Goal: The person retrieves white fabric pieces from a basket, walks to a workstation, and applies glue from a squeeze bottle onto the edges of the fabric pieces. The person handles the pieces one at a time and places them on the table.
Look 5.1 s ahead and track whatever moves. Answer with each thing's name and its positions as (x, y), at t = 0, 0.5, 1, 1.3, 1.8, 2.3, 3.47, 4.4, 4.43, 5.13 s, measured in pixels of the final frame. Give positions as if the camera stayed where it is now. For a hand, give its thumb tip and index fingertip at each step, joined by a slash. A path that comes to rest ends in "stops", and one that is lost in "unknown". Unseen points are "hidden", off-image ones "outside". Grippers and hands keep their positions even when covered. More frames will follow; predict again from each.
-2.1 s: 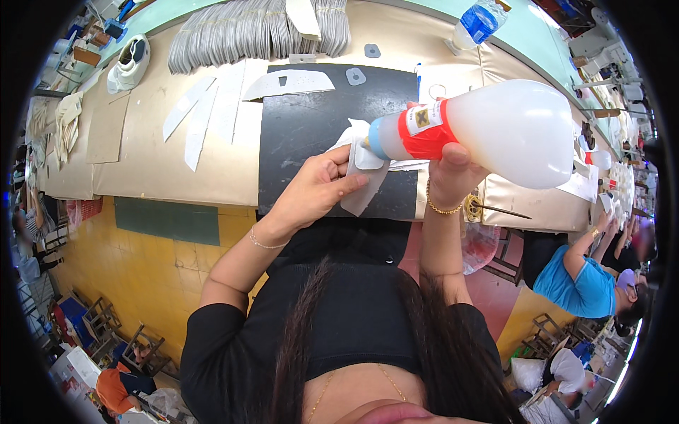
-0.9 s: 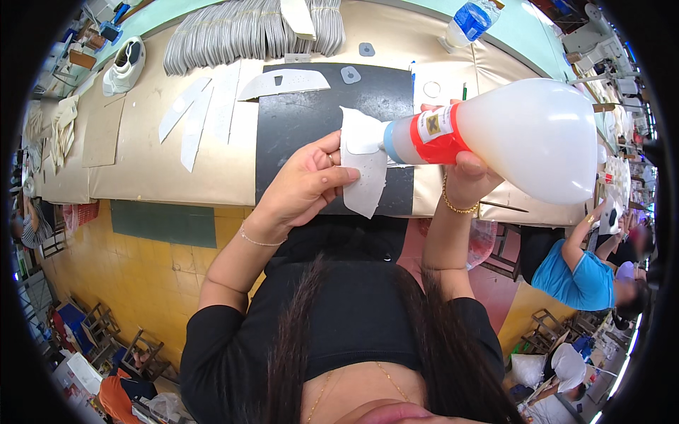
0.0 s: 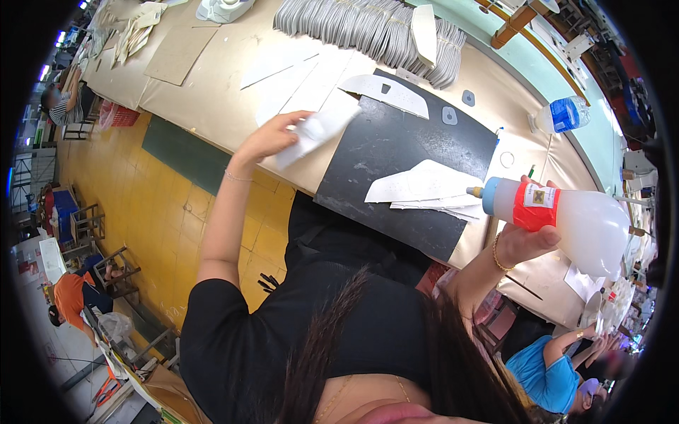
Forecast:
glue squeeze bottle with red label: (555, 217) (554, 219) (540, 226) (527, 210) (536, 223) (549, 215) (552, 216) (504, 199) (505, 196) (522, 193)
white fabric piece with patch: (412, 183) (412, 183) (416, 202) (419, 219) (437, 221) (447, 225) (448, 217) (393, 181) (382, 169) (245, 90)
left hand: (296, 143)/(312, 116) (391, 176)/(391, 148) (417, 197)/(416, 184) (416, 217)/(429, 202) (428, 230)/(448, 201) (441, 232)/(460, 209) (442, 213)/(457, 194) (377, 176)/(398, 155) (362, 165)/(383, 142) (279, 115)/(266, 101)
right hand: (555, 236)/(564, 189) (556, 236)/(563, 190) (527, 237)/(551, 198) (503, 216)/(527, 194) (513, 226)/(540, 206) (509, 222)/(547, 200) (525, 225)/(549, 202) (524, 194)/(493, 196) (525, 194)/(494, 195) (544, 196)/(519, 178)

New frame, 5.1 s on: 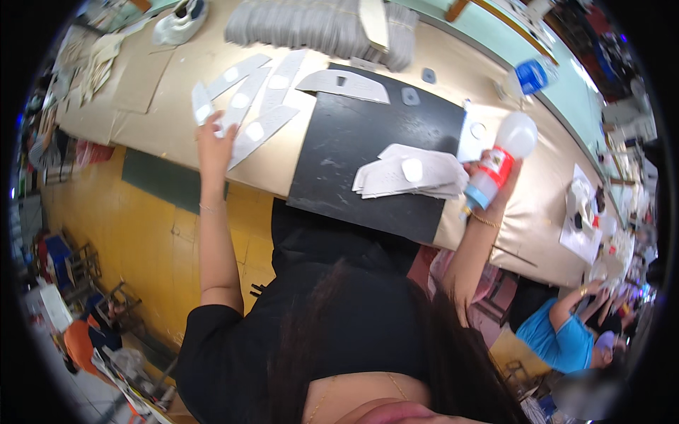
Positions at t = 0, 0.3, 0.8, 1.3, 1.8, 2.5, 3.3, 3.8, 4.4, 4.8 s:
glue squeeze bottle with red label: (499, 161) (510, 154) (521, 180) (510, 182) (521, 177) (529, 184) (536, 187) (536, 187) (529, 183) (534, 194)
white fabric piece with patch: (410, 171) (410, 171) (412, 177) (407, 195) (415, 200) (412, 195) (412, 188) (323, 41) (303, 11) (303, 11)
left hand: (241, 127)/(226, 115) (394, 183)/(391, 152) (394, 187)/(392, 173) (401, 208)/(419, 180) (414, 212)/(430, 182) (417, 204)/(432, 175) (417, 198)/(432, 166) (320, 42)/(324, 16) (391, 159)/(385, 141) (401, 195)/(392, 180)
right hand: (522, 161)/(493, 147) (522, 175)/(497, 138) (499, 190)/(510, 162) (474, 184)/(497, 162) (484, 174)/(507, 154) (478, 184)/(496, 159) (496, 192)/(513, 162) (538, 198)/(523, 167) (527, 194)/(516, 166) (522, 200)/(529, 176)

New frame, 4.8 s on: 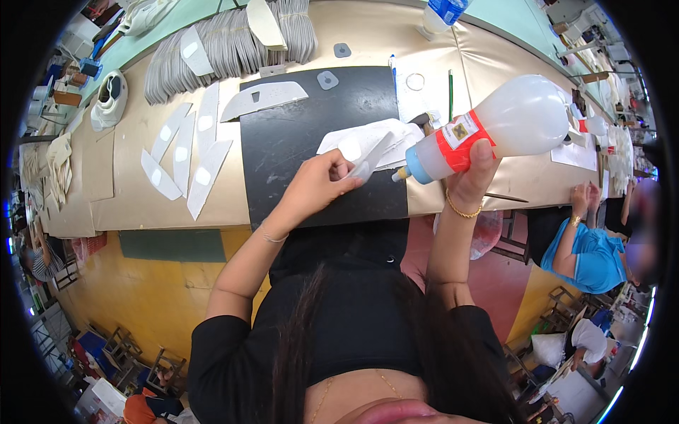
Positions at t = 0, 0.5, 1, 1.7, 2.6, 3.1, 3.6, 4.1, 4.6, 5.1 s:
glue squeeze bottle with red label: (489, 127) (460, 132) (463, 130) (467, 130) (479, 127) (485, 112) (485, 124) (489, 132) (468, 126) (459, 125)
white fabric piece with patch: (368, 158) (355, 183) (362, 186) (361, 179) (293, 115) (227, 33) stops
white fabric piece with patch: hidden hidden hidden hidden (350, 151) (350, 151) (363, 148) (342, 172) (343, 180) (350, 186)
left hand: (355, 181)/(340, 170) (361, 188)/(368, 161) (365, 195)/(375, 159) (359, 182)/(369, 145) (278, 118)/(284, 78) (300, 112)/(287, 93) (350, 168)/(344, 147) (350, 174)/(355, 147) (361, 186)/(366, 148) (359, 184)/(368, 144)
right hand: (474, 140)/(479, 108) (411, 151)/(429, 119) (404, 154)/(421, 116) (405, 163)/(415, 122) (443, 152)/(448, 105) (459, 133)/(467, 101) (450, 142)/(460, 109) (458, 142)/(473, 112) (417, 148)/(439, 108) (400, 150)/(416, 108)

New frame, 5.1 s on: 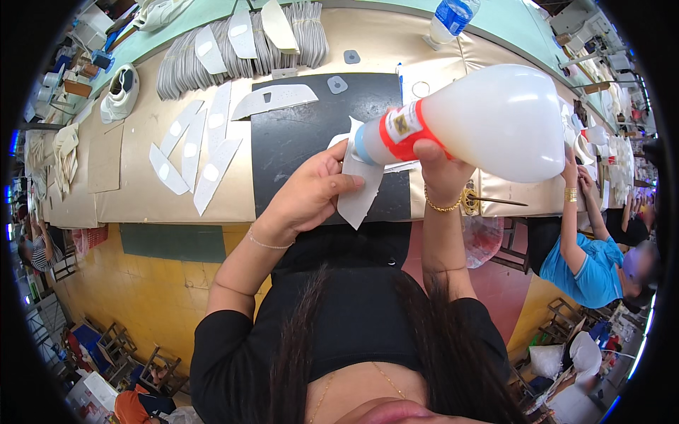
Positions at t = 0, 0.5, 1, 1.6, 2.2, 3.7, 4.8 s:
glue squeeze bottle with red label: (462, 125) (472, 127) (476, 120) (482, 116) (484, 119) (461, 110) (465, 110)
white fabric piece with patch: (360, 177) (357, 170) (356, 171) (176, 60) stops
white fabric piece with patch: hidden hidden hidden (345, 157) (358, 150) (358, 176) (352, 174)
left hand: (366, 182)/(376, 145) (359, 173)/(369, 134) (355, 175)/(368, 135) (179, 54)/(174, 39) (350, 167)/(339, 139) (364, 180)/(375, 146) (355, 182)/(368, 139)
right hand: (407, 146)/(422, 109) (416, 147)/(430, 109) (430, 141)/(445, 103) (484, 136)/(478, 106) (467, 139)/(478, 103) (406, 135)/(426, 101) (445, 130)/(454, 88)

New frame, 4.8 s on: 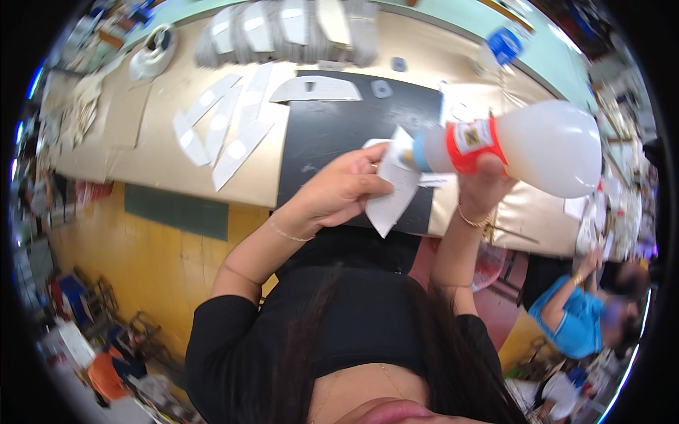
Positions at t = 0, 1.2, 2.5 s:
glue squeeze bottle with red label: (509, 146) (528, 167) (502, 151)
white fabric piece with patch: (395, 182) (241, 180) (241, 180)
white fabric piece with patch: hidden (402, 159) (370, 168)
left hand: (394, 190)/(412, 151) (382, 177)/(376, 150) (366, 161)/(370, 148)
right hand: (490, 161)/(502, 123) (531, 177)/(523, 141) (487, 163)/(505, 133)

